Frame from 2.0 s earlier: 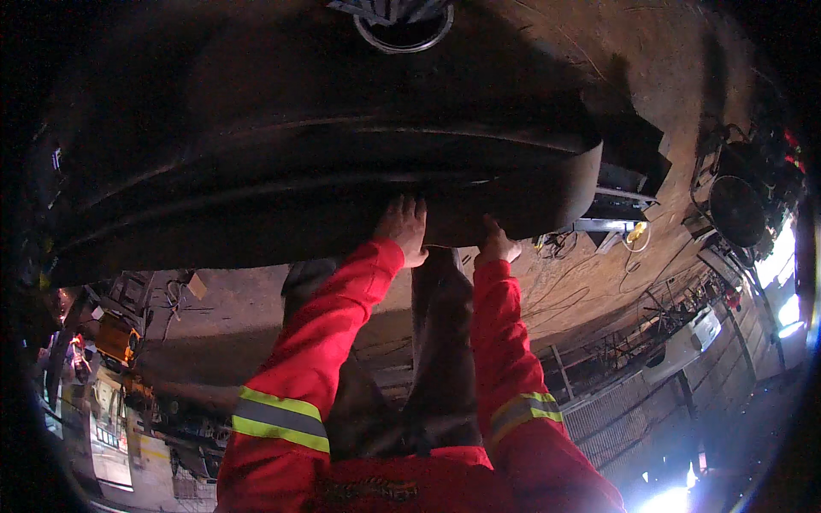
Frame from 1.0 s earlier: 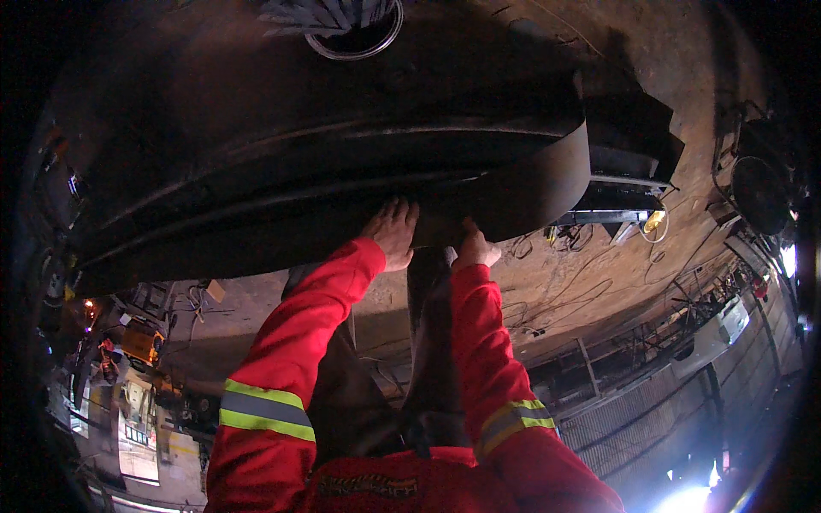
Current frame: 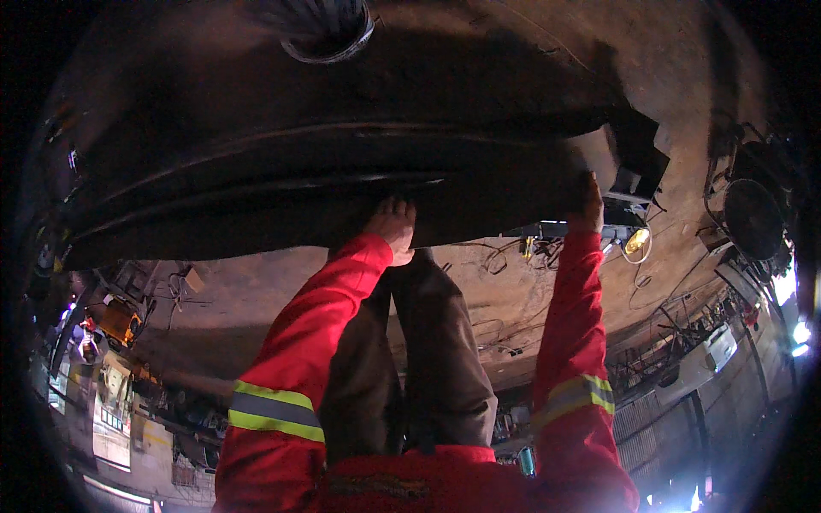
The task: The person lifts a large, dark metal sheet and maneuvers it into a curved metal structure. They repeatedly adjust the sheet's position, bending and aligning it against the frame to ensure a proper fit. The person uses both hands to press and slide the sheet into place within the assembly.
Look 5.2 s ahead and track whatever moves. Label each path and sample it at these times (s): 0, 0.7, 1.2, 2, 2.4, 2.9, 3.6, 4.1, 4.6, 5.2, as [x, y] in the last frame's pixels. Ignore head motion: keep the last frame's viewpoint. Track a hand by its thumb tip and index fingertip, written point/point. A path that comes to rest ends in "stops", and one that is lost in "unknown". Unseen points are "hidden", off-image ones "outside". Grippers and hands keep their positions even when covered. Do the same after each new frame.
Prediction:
long dark metal sheet: [366, 218] [392, 222] [397, 220] [422, 221] [445, 222] [466, 225] [477, 217] [511, 224] [518, 223] [559, 218]
left hand: [409, 250]/[406, 208] [419, 254]/[420, 206] [440, 255]/[438, 202] [473, 253]/[472, 203] [503, 255]/[501, 205] [522, 245]/[522, 205] [531, 244]/[531, 203] [566, 250]/[566, 209] [576, 246]/[582, 212] [590, 239]/[599, 208]
right hand: [577, 182]/[578, 174] [580, 200]/[583, 204] [587, 218]/[589, 222] [578, 217]/[578, 228] [566, 226]/[569, 232] [575, 220]/[572, 231] [582, 216]/[577, 228] [596, 223]/[590, 233] [625, 224]/[620, 230] [623, 226]/[615, 234]

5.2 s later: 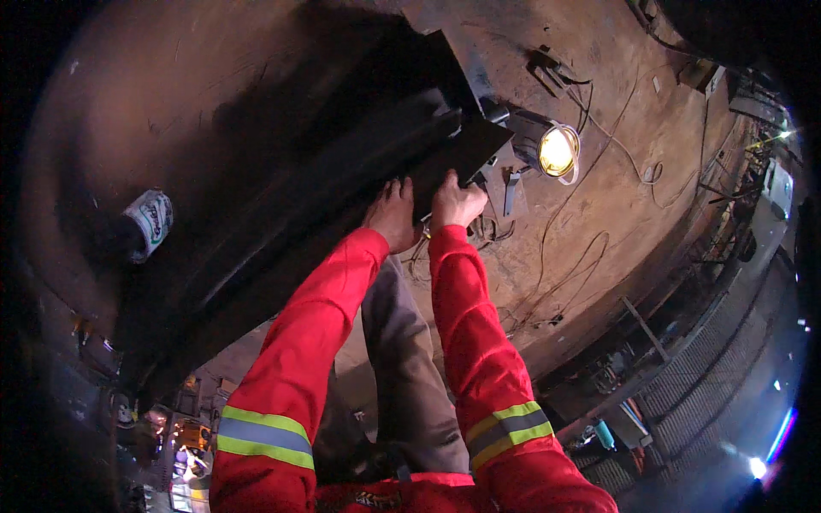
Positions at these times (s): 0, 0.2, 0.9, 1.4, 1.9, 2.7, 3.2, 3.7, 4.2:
long dark metal sheet: [327, 244] [329, 233] [341, 220] [307, 260] [267, 298] [237, 319] [293, 281] [317, 259] [253, 302]
left hand: [414, 223]/[404, 175] [413, 222]/[404, 173] [447, 204]/[443, 152] [524, 175]/[472, 135] [366, 238]/[337, 220] [219, 331]/[214, 322] [268, 305]/[247, 293] [427, 218]/[382, 194] [394, 213]/[370, 197]
right hand: [455, 170]/[458, 185] [450, 169]/[450, 184] [470, 161]/[465, 179] [556, 190]/[548, 178] [387, 207]/[398, 192] [253, 319]/[269, 300] [303, 269]/[310, 250] [440, 177]/[443, 158] [448, 167]/[446, 152]

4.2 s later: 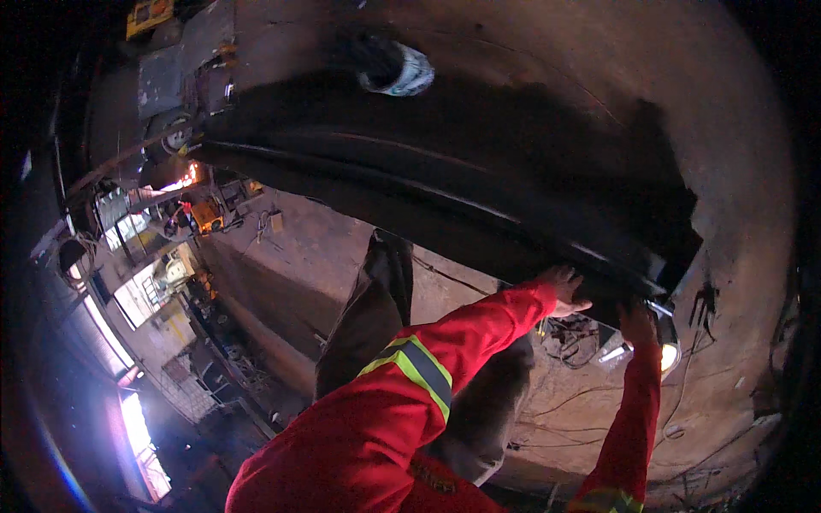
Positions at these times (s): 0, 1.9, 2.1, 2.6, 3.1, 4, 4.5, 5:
long dark metal sheet: [417, 224] [253, 140] [236, 138] [209, 148] [208, 145] [207, 147] [213, 138] [212, 142]
left hand: [584, 302]/[575, 272] [211, 198]/[211, 197] [217, 183]/[217, 183] stops
right hand: [619, 307]/[625, 295] [244, 146]/[261, 138] [227, 143]/[243, 139] [199, 141]/[209, 139] [196, 137]/[205, 137] [198, 140]/[204, 140] [206, 133]/[212, 131] [206, 134]/[210, 136]

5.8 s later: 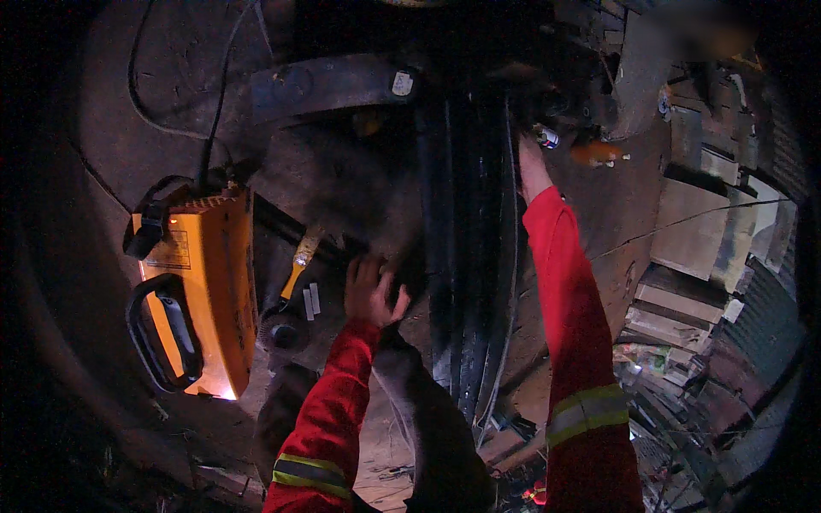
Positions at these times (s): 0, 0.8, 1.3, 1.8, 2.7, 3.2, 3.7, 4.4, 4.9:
long dark metal sheet: [507, 263] [505, 251] [497, 243] [498, 240] [502, 249] [491, 257] [471, 267] [483, 273] [497, 317]
left hand: [403, 287]/[394, 262] [409, 292]/[402, 266] [406, 294]/[399, 267] [405, 292]/[395, 266] [407, 291]/[397, 269] [440, 222]/[420, 194] [484, 128]/[475, 117] [498, 121]/[472, 96] [507, 224]/[481, 187]
right hand: [518, 121]/[503, 123] [500, 107]/[506, 122] [486, 101]/[507, 109] [486, 105]/[493, 103] [509, 134]/[504, 157] [490, 138]/[505, 146] [470, 135]/[484, 137] [477, 161]/[482, 152] [493, 152]/[503, 149]

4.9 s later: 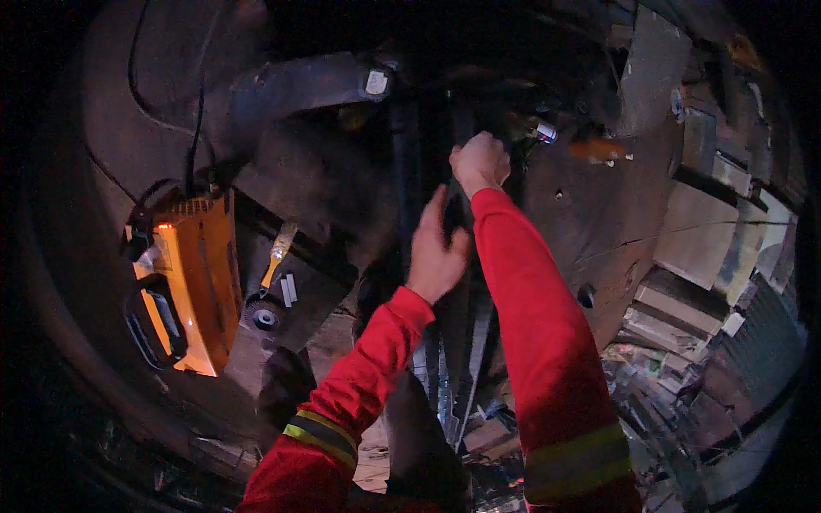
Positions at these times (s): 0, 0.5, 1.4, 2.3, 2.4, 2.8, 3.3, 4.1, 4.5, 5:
long dark metal sheet: [459, 314] [447, 263] [458, 271] [474, 264] [474, 270] [477, 281] [494, 276] [487, 236] [514, 238] [544, 271]
left hand: [466, 226]/[442, 188] [521, 205]/[479, 176] [404, 298]/[390, 266] [344, 382]/[336, 357] [349, 386]/[344, 360] [363, 386]/[358, 360] [369, 389]/[362, 358] [344, 347]/[335, 332] [314, 332]/[309, 332] [289, 305]/[290, 307]
right hand: [463, 149]/[476, 145] [451, 146]/[470, 142] [453, 161]/[477, 156] [478, 179]/[489, 195] [480, 182]/[491, 202] [471, 182]/[504, 188] [476, 165]/[509, 183] [469, 129]/[506, 139] [503, 128]/[508, 143] [512, 138]/[529, 140]

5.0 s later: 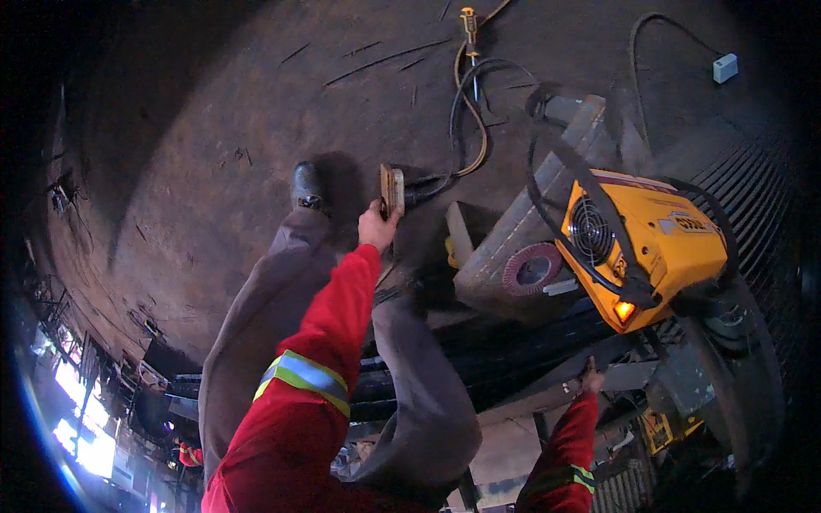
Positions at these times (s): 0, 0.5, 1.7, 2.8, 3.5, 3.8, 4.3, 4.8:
long dark metal sheet: [513, 405] [520, 402] [514, 406] [514, 402] [506, 373] [506, 371] [501, 372] [518, 358]
power socket block with cables: [391, 191] [344, 163] [363, 151] [343, 175] stops
left hand: [399, 210]/[382, 201] [345, 179]/[332, 172] [364, 155]/[369, 143] [371, 221]/[336, 195] [319, 244]/[307, 232] [355, 310]/[344, 289] [349, 320]/[356, 301] [382, 300]/[396, 286]
right hand: [594, 356]/[589, 359] [591, 352]/[592, 365] [590, 361]/[585, 371] [593, 353]/[589, 364] [580, 342]/[569, 355] [570, 349]/[559, 348] [566, 345]/[567, 353] [572, 348]/[574, 360]

